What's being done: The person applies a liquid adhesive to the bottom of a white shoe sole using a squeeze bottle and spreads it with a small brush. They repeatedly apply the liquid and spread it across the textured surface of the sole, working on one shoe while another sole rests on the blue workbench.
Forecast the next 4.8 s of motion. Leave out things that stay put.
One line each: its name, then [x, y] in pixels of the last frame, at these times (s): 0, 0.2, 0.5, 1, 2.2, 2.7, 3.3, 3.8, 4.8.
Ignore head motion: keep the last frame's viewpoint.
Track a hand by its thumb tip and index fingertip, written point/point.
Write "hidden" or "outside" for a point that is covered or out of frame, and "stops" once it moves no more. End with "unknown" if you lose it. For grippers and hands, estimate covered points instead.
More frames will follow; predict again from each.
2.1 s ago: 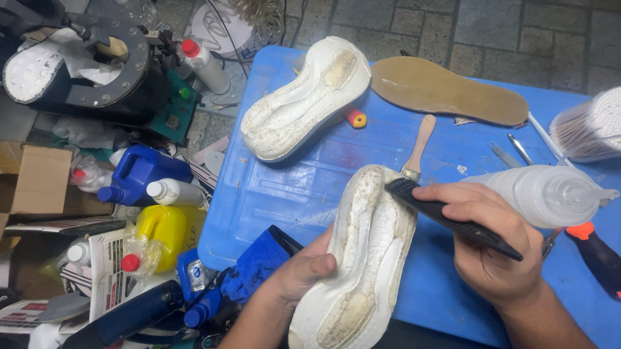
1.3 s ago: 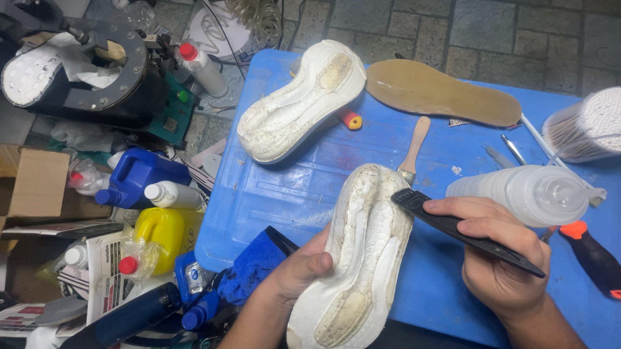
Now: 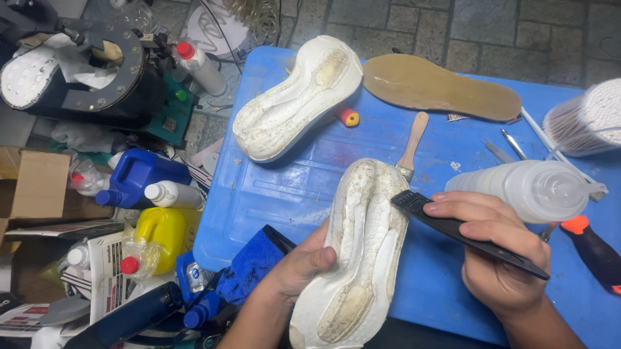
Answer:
white shoe with exposed sole: [355, 255] [355, 252] [358, 252] [358, 251] [356, 232] stops
small black brush: [468, 235] [462, 246] [456, 249] [436, 281] [430, 227] [407, 217] [432, 235] [424, 240] [427, 241]
left hand: [329, 252]/[363, 206] [326, 246]/[361, 202] [329, 243]/[364, 200] [331, 240]/[361, 200] [321, 177]/[329, 156] [319, 179]/[320, 157] [321, 180]/[320, 163] [322, 196]/[329, 147] [328, 199]/[335, 141]
right hand: [457, 219]/[475, 223] [450, 230]/[470, 232] [448, 234]/[462, 232] [431, 276]/[442, 267] [425, 231]/[415, 216] [414, 221]/[398, 212] [425, 237]/[423, 229] [424, 244]/[419, 234] [427, 245]/[422, 235]

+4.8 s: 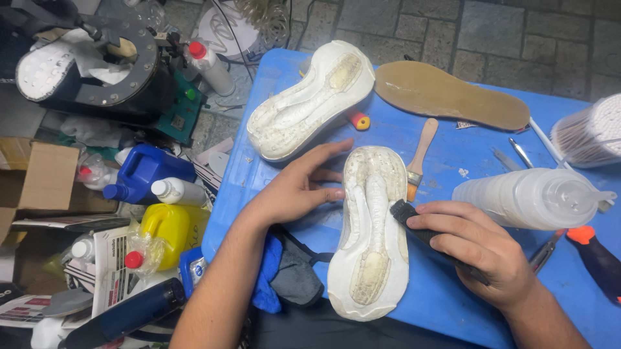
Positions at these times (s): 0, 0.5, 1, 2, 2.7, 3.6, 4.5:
white shoe with exposed sole: [372, 232] [365, 228] [364, 227] [364, 228] [365, 232] [358, 230] [358, 228]
small black brush: [440, 242] [437, 251] [431, 273] [434, 290] [426, 282] [416, 299] [449, 264]
left hand: [340, 199]/[349, 143] [348, 195]/[355, 146] [347, 194]/[356, 148] [343, 192]/[351, 152] [346, 194]/[351, 160] stops
right hand: [438, 247]/[435, 236] [438, 258]/[434, 246] [429, 282]/[424, 268] [433, 305]/[429, 289] [423, 280]/[423, 265] [407, 296]/[420, 278] [437, 266]/[452, 254]

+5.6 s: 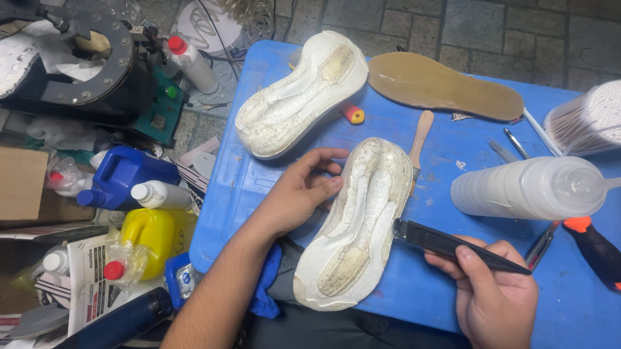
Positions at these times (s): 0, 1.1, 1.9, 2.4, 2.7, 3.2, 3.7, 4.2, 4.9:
white shoe with exposed sole: [357, 224] [358, 223] [356, 220] [356, 224] [354, 223] [354, 219] [361, 206] stops
small black brush: [460, 248] [442, 279] [459, 240] [432, 221] [429, 224] [433, 248] [452, 272] [438, 289] [444, 306]
left hand: [341, 185]/[347, 158] [335, 175]/[342, 159] [336, 172]/[348, 146] [338, 174]/[352, 150] [337, 174]/[352, 149] [335, 170]/[347, 146] [329, 166]/[335, 137] [330, 166]/[330, 135] [325, 164]/[327, 139]
right hand: [467, 252]/[470, 261] [442, 282]/[447, 289] [480, 243]/[476, 223] [451, 227]/[437, 218] [448, 229]/[436, 222] [449, 253]/[443, 241] [449, 274]/[464, 265] [435, 291]/[451, 285] [441, 302]/[453, 291]

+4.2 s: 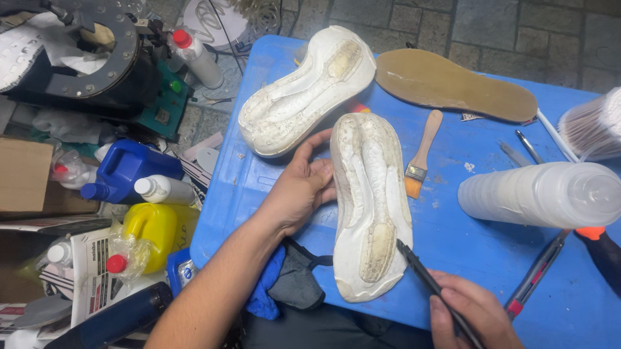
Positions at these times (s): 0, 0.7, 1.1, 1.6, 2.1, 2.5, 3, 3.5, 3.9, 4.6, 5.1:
small black brush: [440, 294] [445, 310] [565, 301] [516, 298] [498, 263] [480, 273] [478, 253] [463, 247] [494, 241] [484, 254] [476, 274]
translucent squeeze bottle: [539, 196] [539, 196] [539, 196] [539, 196] [525, 192] [494, 204] [506, 197] [496, 191] [490, 194] [473, 209] [462, 235]
left hand: [333, 166]/[334, 135] [328, 164]/[330, 139] [318, 186]/[316, 159] [340, 183]/[351, 179] [342, 188]/[337, 164] [341, 188]/[337, 168] [342, 186]/[336, 173] [345, 186]/[339, 173] stops
right hand: [436, 296]/[453, 290] [442, 307]/[455, 295] outside/[598, 306] [583, 235]/[507, 240] [557, 191]/[464, 185] [530, 215]/[492, 209] [481, 214]/[483, 191] [455, 210]/[470, 190] [449, 213]/[461, 194] [438, 231]/[441, 218] [428, 256]/[432, 242]

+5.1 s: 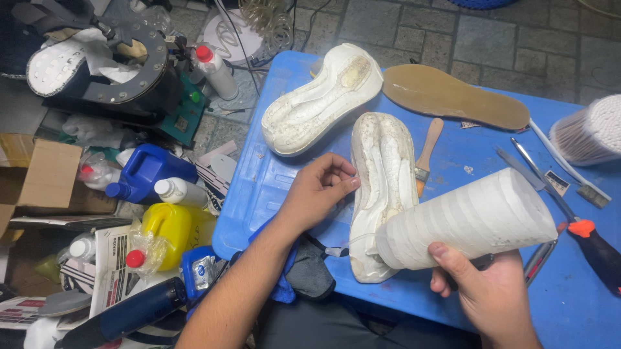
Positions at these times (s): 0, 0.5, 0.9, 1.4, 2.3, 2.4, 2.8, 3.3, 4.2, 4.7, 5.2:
small black brush: [480, 264] [483, 282] [480, 284] [485, 287] [459, 259] [461, 242] [429, 230] [423, 245] [434, 228] [445, 210] [446, 201]
translucent squeeze bottle: [468, 223] [469, 241] [483, 232] [508, 218] [540, 199] stops
right hand: [436, 247]/[440, 235] [439, 267]/[447, 251] [488, 244]/[468, 236] [535, 208]/[471, 211] [517, 259]/[441, 236] [505, 246]/[445, 223] [416, 242]/[425, 225] [407, 253]/[417, 239] [431, 239]/[430, 228] [444, 220]/[453, 207] [442, 211]/[451, 199]

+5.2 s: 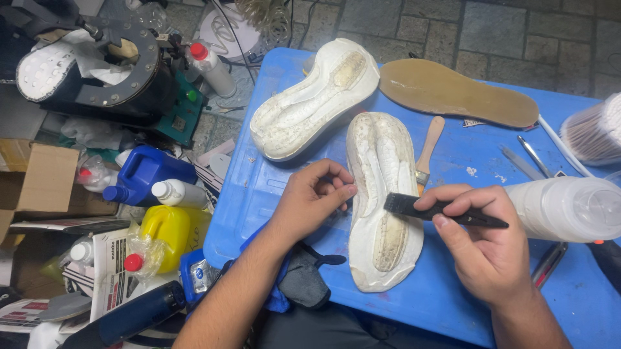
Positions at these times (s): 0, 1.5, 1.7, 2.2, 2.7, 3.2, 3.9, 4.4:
small black brush: [445, 212] [439, 199] [435, 215] [423, 243] [424, 253] [427, 245] [425, 231] [427, 256]
right hand: [442, 222]/[451, 210] [435, 210]/[451, 199] [429, 225]/[445, 216] [415, 253]/[427, 243] [422, 264]/[427, 252] [427, 256]/[436, 248] [423, 242]/[434, 234] [424, 267]/[431, 261]

